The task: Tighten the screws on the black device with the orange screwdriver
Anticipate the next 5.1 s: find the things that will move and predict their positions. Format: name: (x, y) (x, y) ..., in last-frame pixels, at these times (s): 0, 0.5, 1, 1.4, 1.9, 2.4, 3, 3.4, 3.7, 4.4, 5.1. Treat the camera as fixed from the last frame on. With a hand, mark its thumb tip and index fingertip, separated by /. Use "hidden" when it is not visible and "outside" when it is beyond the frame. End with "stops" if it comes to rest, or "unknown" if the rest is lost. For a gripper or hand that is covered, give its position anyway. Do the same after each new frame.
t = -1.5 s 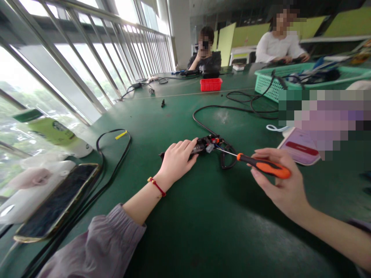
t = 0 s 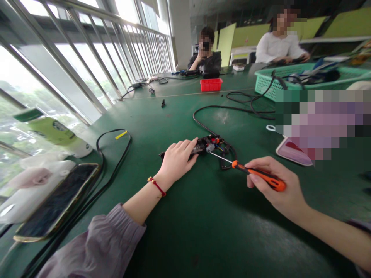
orange and black screwdriver: (253, 172) (254, 171) (255, 172) (255, 166) (252, 167) (253, 166) (251, 166) (250, 170) (253, 164) stops
right hand: (249, 176)/(247, 171) (249, 175)/(247, 169) (253, 172)/(251, 162) (262, 167)/(253, 162) (259, 167)/(251, 160) (255, 169)/(254, 158) (257, 169)/(251, 159) (254, 169)/(247, 160) (251, 170)/(257, 156) (253, 170)/(253, 157) (258, 167)/(251, 160)

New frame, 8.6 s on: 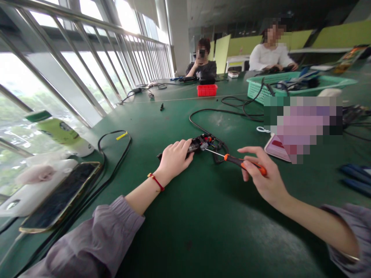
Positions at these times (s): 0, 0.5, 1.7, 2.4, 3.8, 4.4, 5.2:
right hand: (242, 163)/(239, 153) (242, 162)/(238, 156) (238, 166)/(237, 156) (237, 169)/(241, 153) stops

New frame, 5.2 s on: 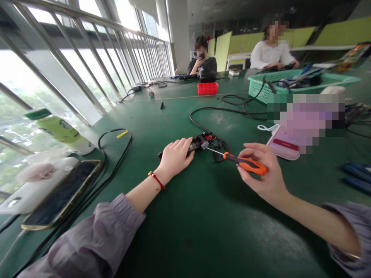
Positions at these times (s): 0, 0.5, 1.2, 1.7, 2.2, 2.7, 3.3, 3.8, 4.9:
orange and black screwdriver: (239, 161) (239, 163) (239, 165) (240, 162) (239, 165) (240, 162) (240, 161) (224, 181) (222, 186)
black corded device: (192, 144) (192, 145) (192, 145) (192, 145) (191, 145) (192, 145) (192, 145) (192, 146) (120, 141)
left hand: (193, 151)/(192, 141) (192, 151)/(192, 141) (193, 151)/(192, 141) (193, 151)/(192, 141) (193, 151)/(192, 141) (193, 151)/(192, 140) (193, 151)/(192, 141) (193, 152)/(193, 140) (124, 146)/(120, 139)
right hand: (238, 168)/(243, 150) (236, 167)/(239, 151) (235, 169)/(238, 153) (235, 167)/(236, 157) (235, 169)/(235, 159) (239, 167)/(240, 154) (239, 166)/(242, 152) (228, 197)/(217, 185) (227, 201)/(215, 193)

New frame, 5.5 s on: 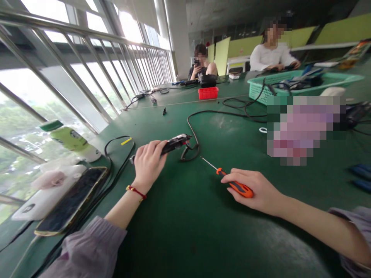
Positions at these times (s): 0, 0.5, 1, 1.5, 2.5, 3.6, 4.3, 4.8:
black corded device: (166, 148) (191, 142) (189, 144) stops
small black screw: hidden (153, 146) (152, 149) (157, 157) (184, 166) hidden hidden hidden
small black screw: hidden (145, 154) hidden hidden (152, 156) (191, 162) (195, 143) hidden
left hand: (167, 152)/(167, 142) (188, 142)/(187, 135) (144, 154)/(152, 151) (155, 160)/(158, 159) (151, 162)/(154, 162) (188, 167)/(193, 160) (193, 146)/(195, 141) (196, 146)/(199, 140)
right hand: (230, 191)/(223, 185) (231, 193)/(226, 187) (230, 194)/(226, 189) (229, 194)/(225, 187) (228, 196)/(225, 187) (231, 195)/(226, 190) (229, 199)/(224, 191) (228, 200)/(223, 191)

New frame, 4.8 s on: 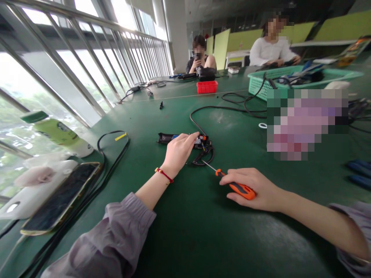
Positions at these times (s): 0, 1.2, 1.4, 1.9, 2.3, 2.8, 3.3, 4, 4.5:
orange and black screwdriver: (230, 181) (230, 182) (229, 182) (230, 182) (230, 183) (245, 172) (243, 157) stops
black corded device: (184, 140) (184, 140) (184, 140) (184, 140) (184, 140) (187, 140) (189, 144) (189, 145) (188, 148)
small black screw: hidden (191, 152) (200, 141) (200, 141) hidden hidden hidden hidden hidden
left hand: (195, 141)/(198, 135) (189, 153)/(192, 152) (198, 143)/(201, 141) (200, 142)/(202, 140) (200, 144)/(203, 142) (187, 144)/(185, 129) (193, 150)/(187, 142) (194, 151)/(189, 143) (190, 154)/(185, 146)
right hand: (227, 196)/(222, 187) (228, 199)/(223, 188) (228, 198)/(222, 188) (228, 198)/(222, 188) (228, 198)/(222, 188) (241, 178)/(244, 172) (246, 161)/(246, 158) (253, 154)/(247, 155) (251, 156)/(252, 151)

